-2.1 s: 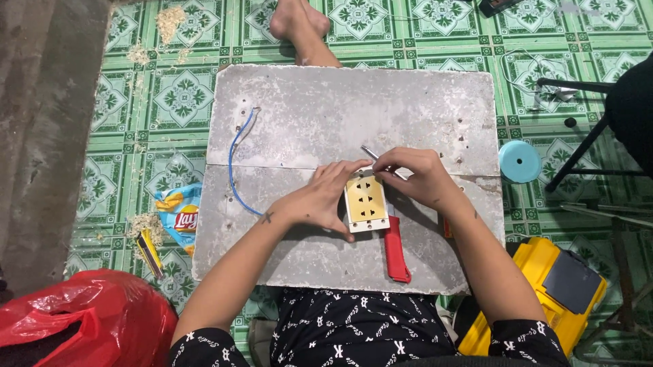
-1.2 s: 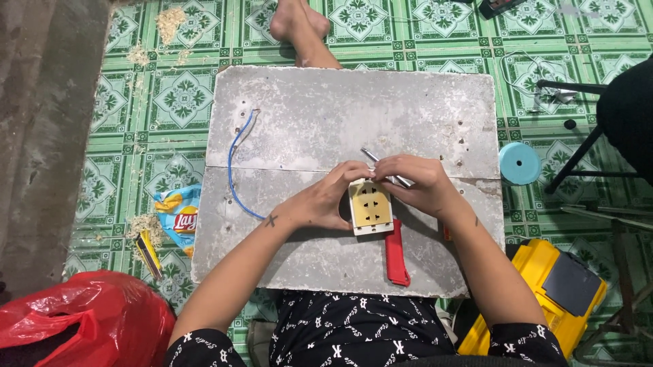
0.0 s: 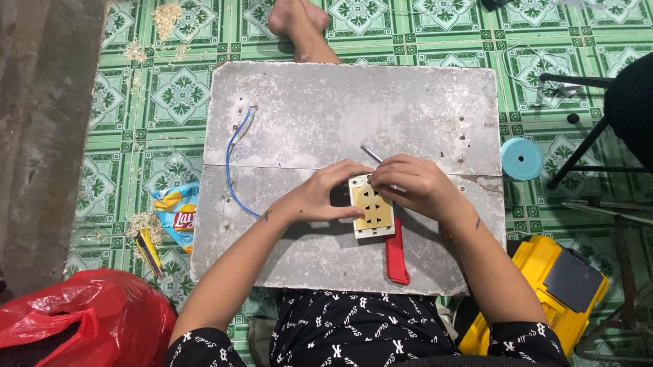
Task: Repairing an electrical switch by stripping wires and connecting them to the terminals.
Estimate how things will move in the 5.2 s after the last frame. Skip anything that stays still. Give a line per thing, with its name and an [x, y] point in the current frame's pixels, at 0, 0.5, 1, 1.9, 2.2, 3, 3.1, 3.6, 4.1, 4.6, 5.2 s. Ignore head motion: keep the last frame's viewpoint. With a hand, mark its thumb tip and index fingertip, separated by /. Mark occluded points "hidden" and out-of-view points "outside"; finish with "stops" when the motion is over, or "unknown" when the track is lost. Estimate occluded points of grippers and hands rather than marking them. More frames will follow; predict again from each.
metal screwdriver shaft: [377, 159] [377, 159] [377, 159] [377, 159] [377, 159] [386, 165] [385, 166] [393, 158] [402, 161] [387, 176] [390, 173]
left hand: [361, 215]/[371, 171] [362, 211]/[371, 171] [362, 209]/[371, 171] [361, 208]/[371, 169] [361, 204]/[368, 167] [357, 199]/[358, 163] [357, 198]/[358, 163] [357, 195]/[360, 160] [360, 185]/[365, 167] stops
right hand: [378, 184]/[377, 184] [378, 179]/[376, 182] [378, 180]/[375, 182] [376, 180]/[373, 183] [377, 181]/[373, 180] [395, 172]/[396, 165] [387, 171]/[390, 162] [394, 158]/[400, 154] [405, 144]/[401, 141] [389, 158]/[389, 152] [383, 158]/[387, 151]

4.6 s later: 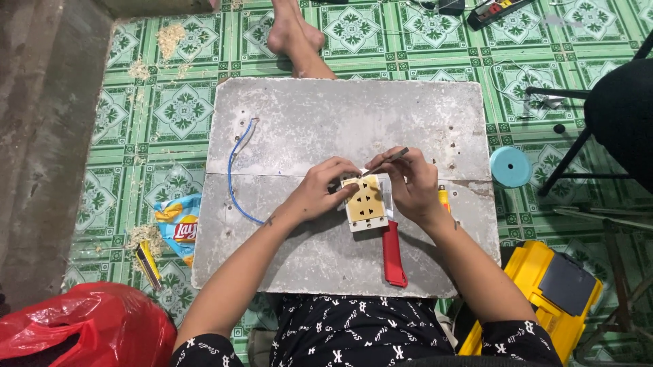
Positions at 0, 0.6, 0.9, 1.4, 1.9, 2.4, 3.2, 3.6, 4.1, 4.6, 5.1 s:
metal screwdriver shaft: [384, 163] [380, 161] [372, 164] [371, 151] [364, 157] [366, 155] [369, 160] [365, 160] [363, 160] [366, 157] [367, 156]
left hand: [356, 189]/[359, 174] [358, 187]/[361, 175] [360, 185]/[362, 173] [361, 179]/[366, 167] [362, 173]/[365, 175] [365, 171]/[365, 176] [367, 173]/[372, 177] [358, 174]/[364, 178] [364, 168]/[361, 177] [363, 171]/[368, 177] [358, 171]/[365, 175]
right hand: [384, 161]/[384, 155] [379, 162]/[382, 155] [366, 160]/[379, 155] [355, 160]/[361, 146] [364, 158]/[358, 147] [363, 158]/[356, 151] [357, 163]/[364, 156] [359, 160]/[357, 155] [359, 164]/[360, 157] [357, 165]/[360, 158] [356, 163]/[356, 153]

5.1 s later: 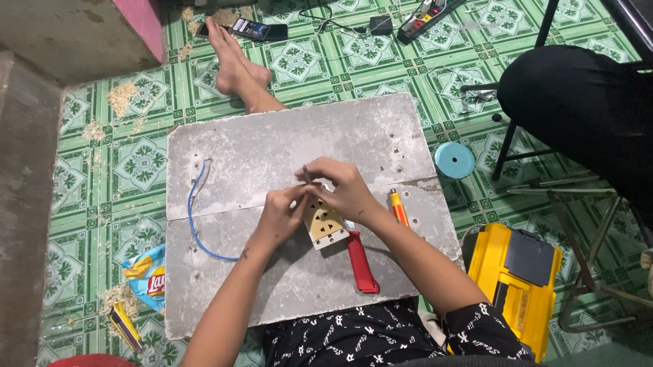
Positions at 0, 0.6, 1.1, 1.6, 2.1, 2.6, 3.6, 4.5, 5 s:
metal screwdriver shaft: [307, 178] [304, 186] [303, 188] [310, 185] [307, 188] [309, 186] [311, 186] [323, 172] [323, 174]
left hand: [307, 194]/[314, 196] [315, 193]/[315, 201] [312, 204]/[311, 205] [316, 204]/[320, 199] [314, 204]/[317, 204] [314, 199]/[319, 200] [318, 214]/[317, 201] [314, 270]/[315, 181] [309, 257]/[315, 181]
right hand: [300, 187]/[297, 177] [302, 190]/[299, 184] [307, 189]/[293, 185] [303, 192]/[305, 189] [309, 191]/[300, 190] [308, 184]/[299, 187] [311, 187]/[304, 185] [315, 180]/[312, 171] [315, 179]/[311, 174]

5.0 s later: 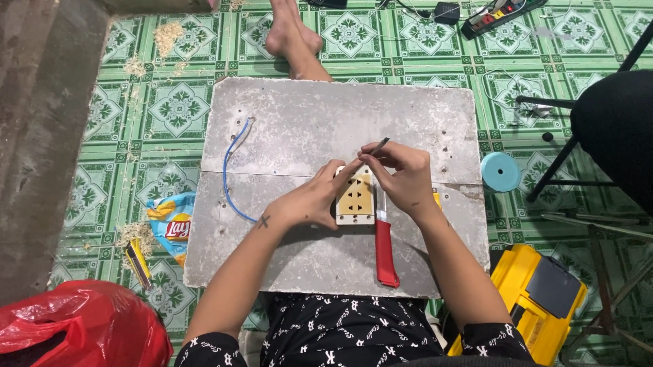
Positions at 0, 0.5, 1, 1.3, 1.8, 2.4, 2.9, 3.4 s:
left hand: [335, 233]/[358, 158] [333, 231]/[357, 162] [338, 234]/[354, 162] [337, 235]/[356, 165] [337, 237]/[356, 166] [337, 235]/[353, 171] [359, 208]/[356, 157] [352, 186]/[351, 170]

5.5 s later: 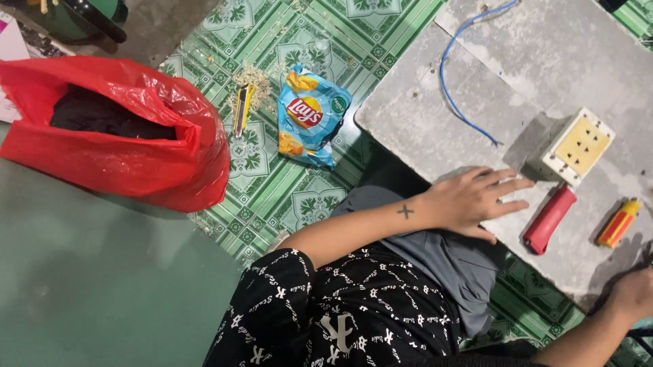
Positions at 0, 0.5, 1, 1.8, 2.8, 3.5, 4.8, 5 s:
metal screwdriver shaft: hidden outside [612, 300] outside outside outside [601, 366] [606, 366]
worn gray low table: [551, 117] [588, 115] [607, 156] [593, 194] [576, 176] [564, 180] stops
left hand: [497, 244]/[527, 201] [519, 240]/[552, 202] [525, 245]/[554, 209] [419, 329]/[423, 306] [390, 358]/[385, 339] [396, 353]/[400, 341] [394, 316]/[395, 304] [408, 274]/[410, 269]

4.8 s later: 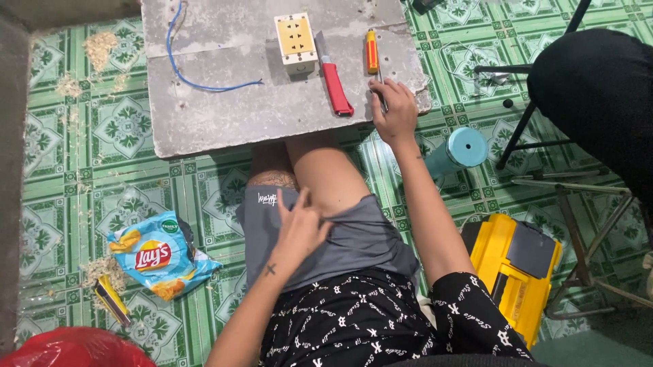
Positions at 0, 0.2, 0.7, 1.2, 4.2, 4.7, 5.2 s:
metal screwdriver shaft: [382, 87] [382, 84] [390, 60] stops
worn gray low table: [279, 43] [279, 43] [291, 34] [299, 28] outside stops
thin white cable: hidden hidden hidden hidden [500, 27] [492, 28] [480, 27]
left hand: [328, 224]/[321, 217] [306, 190]/[301, 184] [263, 149]/[226, 125] [252, 126]/[219, 99] unknown
right hand: [372, 94]/[370, 87] [373, 94]/[371, 87] [379, 87]/[375, 83] [377, 77]/[373, 73] [526, 29]/[522, 33] [511, 22]/[512, 21] [497, 3]/outside

